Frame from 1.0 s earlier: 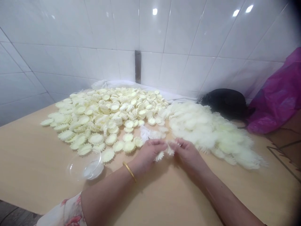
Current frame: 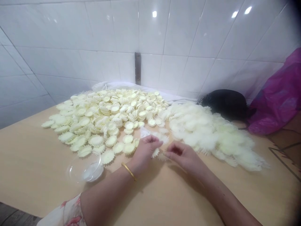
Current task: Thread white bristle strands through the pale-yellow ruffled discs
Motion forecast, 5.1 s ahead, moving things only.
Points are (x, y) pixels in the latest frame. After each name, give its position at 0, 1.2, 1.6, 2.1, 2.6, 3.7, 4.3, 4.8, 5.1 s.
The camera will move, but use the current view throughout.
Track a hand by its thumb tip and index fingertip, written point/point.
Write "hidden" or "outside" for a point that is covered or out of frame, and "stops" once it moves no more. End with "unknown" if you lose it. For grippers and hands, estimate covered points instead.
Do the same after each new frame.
pale-yellow ruffled disc stack: (156, 153) (153, 148) (153, 150) (160, 164) (159, 159) (160, 159) (157, 157) stops
thin whitish ruffled disc: (163, 154) (164, 165) (164, 166) (172, 152) (169, 146) (171, 143) (169, 148) (172, 145) (169, 149)
left hand: (163, 142)/(159, 143) (161, 136)/(158, 140) (161, 134)/(158, 142) (174, 152)/(172, 157) (170, 148)/(163, 153) (171, 146)/(166, 152) (167, 149)/(165, 148) (167, 139)/(167, 147) (168, 146)/(164, 148)
right hand: (166, 151)/(173, 156) (167, 152)/(164, 156) (165, 161)/(164, 162) (172, 145)/(174, 149) (169, 147)/(170, 149) (175, 139)/(176, 150) (172, 143)/(168, 146) (175, 140)/(173, 145) (173, 141)/(169, 140)

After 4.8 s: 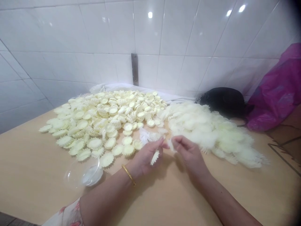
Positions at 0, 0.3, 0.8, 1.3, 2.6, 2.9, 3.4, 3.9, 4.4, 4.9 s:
pale-yellow ruffled disc stack: (155, 158) (155, 158) (155, 158) (153, 154) (158, 162) (155, 157) (159, 160) (159, 157) (165, 144) (166, 152)
thin whitish ruffled disc: (171, 145) (169, 149) (168, 149) (184, 144) (172, 146) (181, 146) (187, 142) hidden hidden hidden
left hand: (166, 139)/(167, 147) (168, 147)/(163, 149) (167, 144)/(160, 149) (162, 143)/(157, 144) (172, 146)/(170, 147) (165, 142)/(161, 145) (168, 144)/(166, 151) (164, 141)/(164, 145) (162, 138)/(164, 144) (169, 146)/(163, 150)
right hand: (174, 141)/(172, 145) (172, 141)/(168, 140) (170, 143)/(170, 149) (186, 132)/(187, 141) (172, 140)/(180, 151) (177, 134)/(186, 147) (186, 132)/(182, 135) (185, 134)/(184, 134) (167, 146)/(174, 150) (166, 146)/(168, 150)

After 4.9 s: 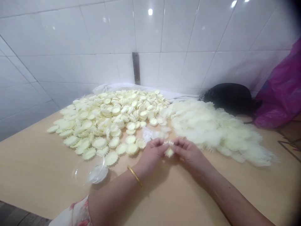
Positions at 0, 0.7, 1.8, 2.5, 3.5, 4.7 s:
pale-yellow ruffled disc stack: (169, 150) (169, 147) (169, 146) (167, 145) (162, 150) (169, 144)
left hand: (173, 144)/(167, 148) (168, 136)/(170, 148) (170, 146)/(164, 147) (168, 140)/(162, 145) (168, 143)/(164, 142) (164, 134)/(173, 142)
right hand: (170, 145)/(171, 148) (172, 141)/(176, 153) (176, 138)/(176, 147) (172, 143)/(168, 143) (177, 139)/(180, 149) (174, 142)/(169, 147)

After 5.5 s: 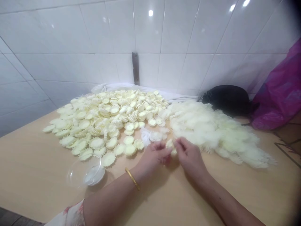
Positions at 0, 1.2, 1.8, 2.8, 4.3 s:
left hand: (174, 146)/(168, 150) (167, 140)/(165, 150) (166, 137)/(169, 147) (168, 146)/(166, 146) (171, 149)/(166, 147)
right hand: (175, 142)/(178, 151) (173, 142)/(173, 145) (171, 143)/(172, 149) (175, 150)/(163, 143) (170, 144)/(168, 144)

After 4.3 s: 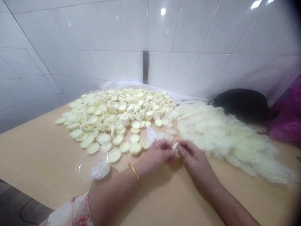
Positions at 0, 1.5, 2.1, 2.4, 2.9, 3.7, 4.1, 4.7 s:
pale-yellow ruffled disc stack: (176, 149) (175, 149) (175, 149) (179, 147) (174, 150) (175, 148) (177, 148) (183, 146)
left hand: (179, 151)/(173, 149) (180, 151)/(176, 148) (176, 148)/(174, 147) (177, 146)/(171, 148) (178, 153)/(177, 144) (174, 140)/(172, 150) (177, 148)/(176, 148) (171, 151)/(168, 152)
right hand: (178, 147)/(175, 146) (177, 148)/(184, 157) (178, 147)/(175, 150) (184, 145)/(181, 151) (178, 150)/(184, 157) (182, 147)/(179, 150) (184, 143)/(184, 149) (187, 141)/(186, 147)

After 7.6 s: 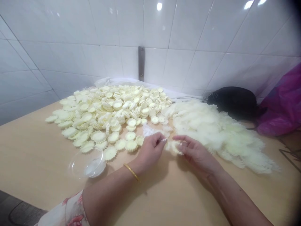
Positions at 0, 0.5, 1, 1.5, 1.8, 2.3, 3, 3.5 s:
pale-yellow ruffled disc stack: (174, 148) (192, 145) (168, 168) stops
thin whitish ruffled disc: (165, 141) (165, 139) (168, 148) (168, 152) (166, 151) (164, 147) (172, 146) (175, 147)
left hand: (166, 141)/(164, 147) (165, 139)/(162, 142) (170, 142)/(161, 147) (175, 141)/(167, 151) (172, 137)/(166, 151) (170, 136)/(166, 147) (174, 145)/(167, 148) (173, 141)/(168, 148)
right hand: (176, 145)/(173, 140) (190, 141)/(190, 141) (176, 142)/(174, 150) (174, 141)/(169, 150) (172, 144)/(170, 145) (182, 137)/(184, 142) (175, 141)/(171, 141) (176, 141)/(173, 150)

